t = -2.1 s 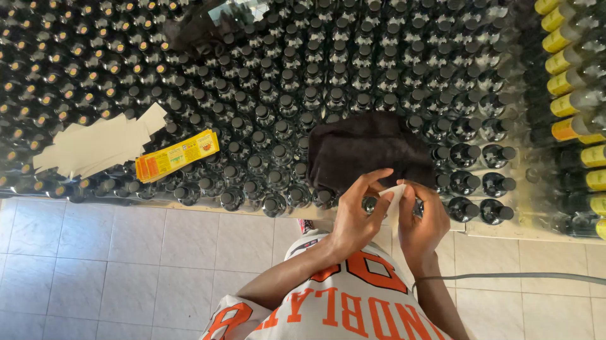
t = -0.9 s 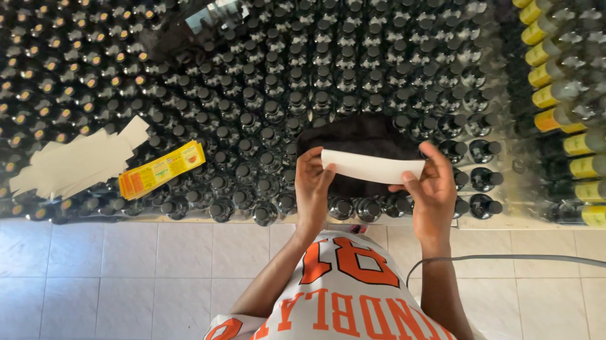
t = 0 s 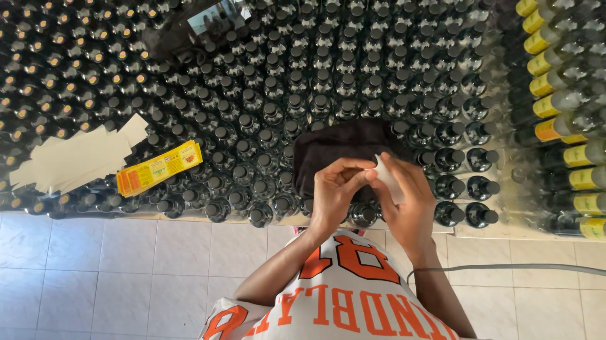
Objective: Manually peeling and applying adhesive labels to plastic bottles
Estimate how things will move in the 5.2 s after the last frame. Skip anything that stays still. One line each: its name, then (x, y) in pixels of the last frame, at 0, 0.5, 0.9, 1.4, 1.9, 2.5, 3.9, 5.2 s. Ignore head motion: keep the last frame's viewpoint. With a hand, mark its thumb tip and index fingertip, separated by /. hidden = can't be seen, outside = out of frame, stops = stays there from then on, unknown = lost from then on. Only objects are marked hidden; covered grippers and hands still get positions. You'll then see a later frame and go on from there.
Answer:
yellow adhesive label: (388, 179) (398, 178) (376, 164) (387, 179) (376, 183) (372, 172) (378, 199) (384, 183)
white label backing strip: (388, 179) (396, 176) (358, 158) (383, 180) (372, 188) (195, 153) hidden hidden
left hand: (374, 170)/(373, 164) (385, 171)/(384, 163) (341, 146)/(343, 139) (382, 173)/(378, 156) (374, 178)/(395, 165) (137, 156)/(159, 142) (371, 204)/(367, 181) (374, 178)/(372, 171)
right hand: (372, 178)/(385, 156) (406, 175)/(407, 166) (389, 197)/(390, 193) (419, 182)/(421, 177) (380, 189)/(379, 185) (408, 175)/(412, 175) (396, 202)/(395, 191) (539, 202)/(532, 184)

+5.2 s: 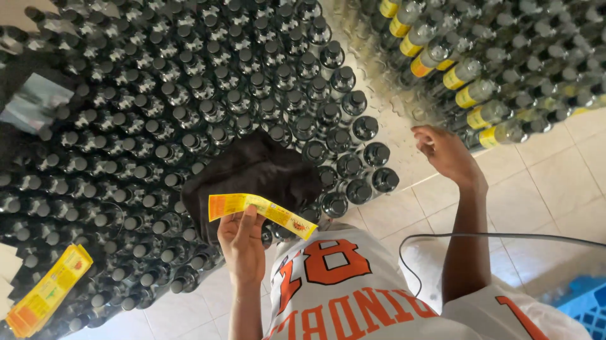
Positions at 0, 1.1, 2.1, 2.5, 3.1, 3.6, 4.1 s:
yellow adhesive label: (262, 209) (187, 226) (158, 254) (191, 229) (197, 217) (197, 213) (195, 207)
clear plastic bottle with black cap: (384, 179) (405, 174) (243, 190) (240, 192) (244, 192) (248, 188) (240, 189)
black cloth: (251, 181) (251, 181) (251, 181) (251, 181) (251, 181) (255, 183) (232, 193)
left hand: (250, 209)/(246, 202) (187, 238)/(184, 239) (135, 262)/(139, 249) (173, 229)/(175, 218) (178, 216)/(181, 203) (181, 211)/(185, 197) (183, 205)/(189, 191)
right hand: (423, 147)/(411, 134) (399, 187)/(410, 171) (232, 191)/(248, 155) (218, 197)/(242, 155) (232, 195)/(243, 164) (282, 178)/(291, 158) (229, 219)/(225, 203)

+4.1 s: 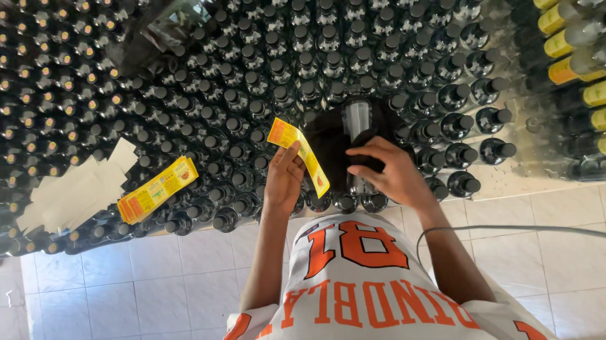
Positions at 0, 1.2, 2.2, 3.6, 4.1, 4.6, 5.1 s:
yellow adhesive label: (303, 153) (358, 146) (391, 154) (365, 136) stops
left hand: (295, 147)/(299, 137) (338, 155)/(337, 136) (396, 205)/(380, 185) (348, 137)/(339, 124) stops
right hand: (351, 171)/(351, 154) (428, 160)/(433, 150) (404, 156)/(406, 149) (370, 129)/(377, 130) (369, 127)/(375, 129) (371, 131)/(378, 132) (371, 132)/(376, 134)

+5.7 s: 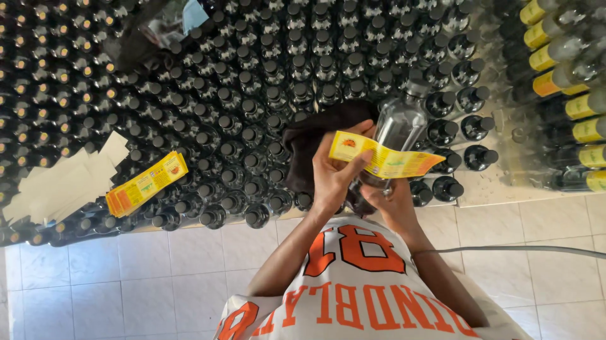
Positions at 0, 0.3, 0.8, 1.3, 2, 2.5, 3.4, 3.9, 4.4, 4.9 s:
yellow adhesive label: (383, 159) (389, 152) (370, 167) (361, 175) (353, 171) (353, 167) (353, 162) (356, 153) (367, 149) (442, 177)
clear plastic bottle with black cap: (393, 142) (389, 138) (360, 141) (343, 149) (336, 168) (341, 156) (343, 155) (347, 150) (360, 143) (456, 171)
left hand: (377, 156)/(362, 133) (354, 164)/(355, 156) (336, 158)/(340, 141) (350, 162)/(337, 135) (354, 186)/(342, 136) (363, 160)/(349, 138) (355, 145)/(346, 121) (363, 141)/(347, 120) (407, 165)/(381, 137) (455, 199)/(442, 153)
right hand: (360, 192)/(373, 161) (361, 184)/(376, 162) (339, 186)/(363, 156) (337, 191)/(363, 158) (358, 209)/(341, 173) (349, 204)/(355, 178) (347, 188)/(374, 156) (357, 176)/(382, 153) (374, 169)/(400, 151) (534, 222)/(555, 164)

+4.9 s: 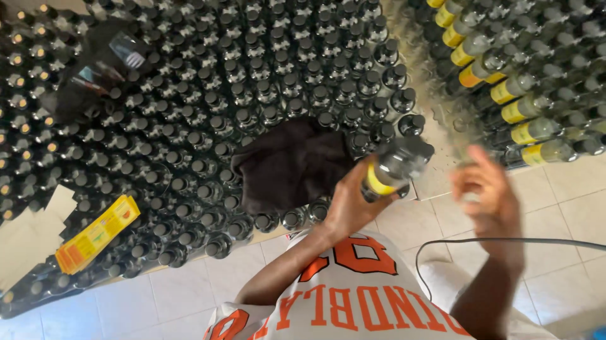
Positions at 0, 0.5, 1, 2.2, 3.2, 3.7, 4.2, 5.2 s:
yellow adhesive label: (382, 178) (484, 183) (497, 100) hidden hidden hidden hidden hidden
clear plastic bottle with black cap: (393, 170) (509, 182) (507, 97) hidden hidden hidden hidden hidden
clear plastic bottle with black cap: (418, 151) (418, 151) (418, 151) (422, 153) (293, 175) stops
left hand: (396, 197)/(377, 156) (460, 202)/(461, 157) (350, 181)/(322, 159) (318, 177)/(287, 160) (242, 214)/(229, 195) (279, 192)/(265, 167) (257, 180)/(232, 164) (265, 172)/(268, 173)
right hand: (463, 206)/(474, 149) (563, 176)/(567, 165) (517, 93)/(525, 85) (413, 169)/(429, 140) (275, 147)/(297, 127) (321, 159)/(323, 136) (311, 168)/(312, 158) (342, 160)/(342, 149)

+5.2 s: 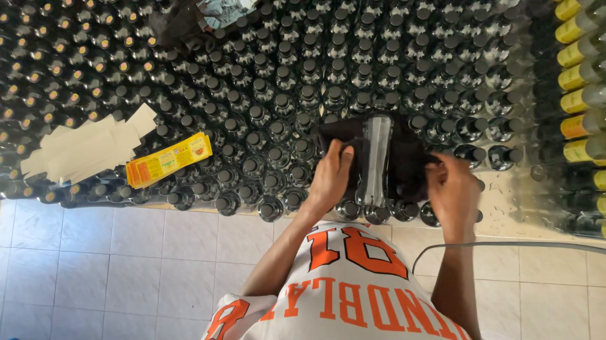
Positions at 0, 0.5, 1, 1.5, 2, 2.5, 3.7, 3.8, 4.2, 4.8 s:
yellow adhesive label: (169, 160) (169, 160) (169, 160) (169, 160) (169, 160) (166, 161) (397, 181) (391, 173) (408, 169) (388, 185)
white label backing strip: hidden hidden hidden hidden hidden hidden (400, 183) (391, 175) (393, 170) (384, 185)
left hand: (351, 154)/(349, 156) (324, 144)/(315, 138) (329, 148)/(318, 132) (303, 151)/(297, 134) (202, 173)/(191, 147) (188, 160)/(185, 155) (382, 173)/(381, 168) (385, 175)/(384, 169) (376, 171)/(374, 166) (381, 177)/(385, 160)
right hand: (429, 167)/(433, 157) (347, 178)/(390, 137) (369, 167)/(401, 137) (411, 161)/(435, 147) (436, 172)/(432, 166) (436, 172)/(434, 168) (386, 180)/(394, 167) (389, 179)/(397, 166) (426, 175)/(429, 171) (475, 180)/(476, 182)

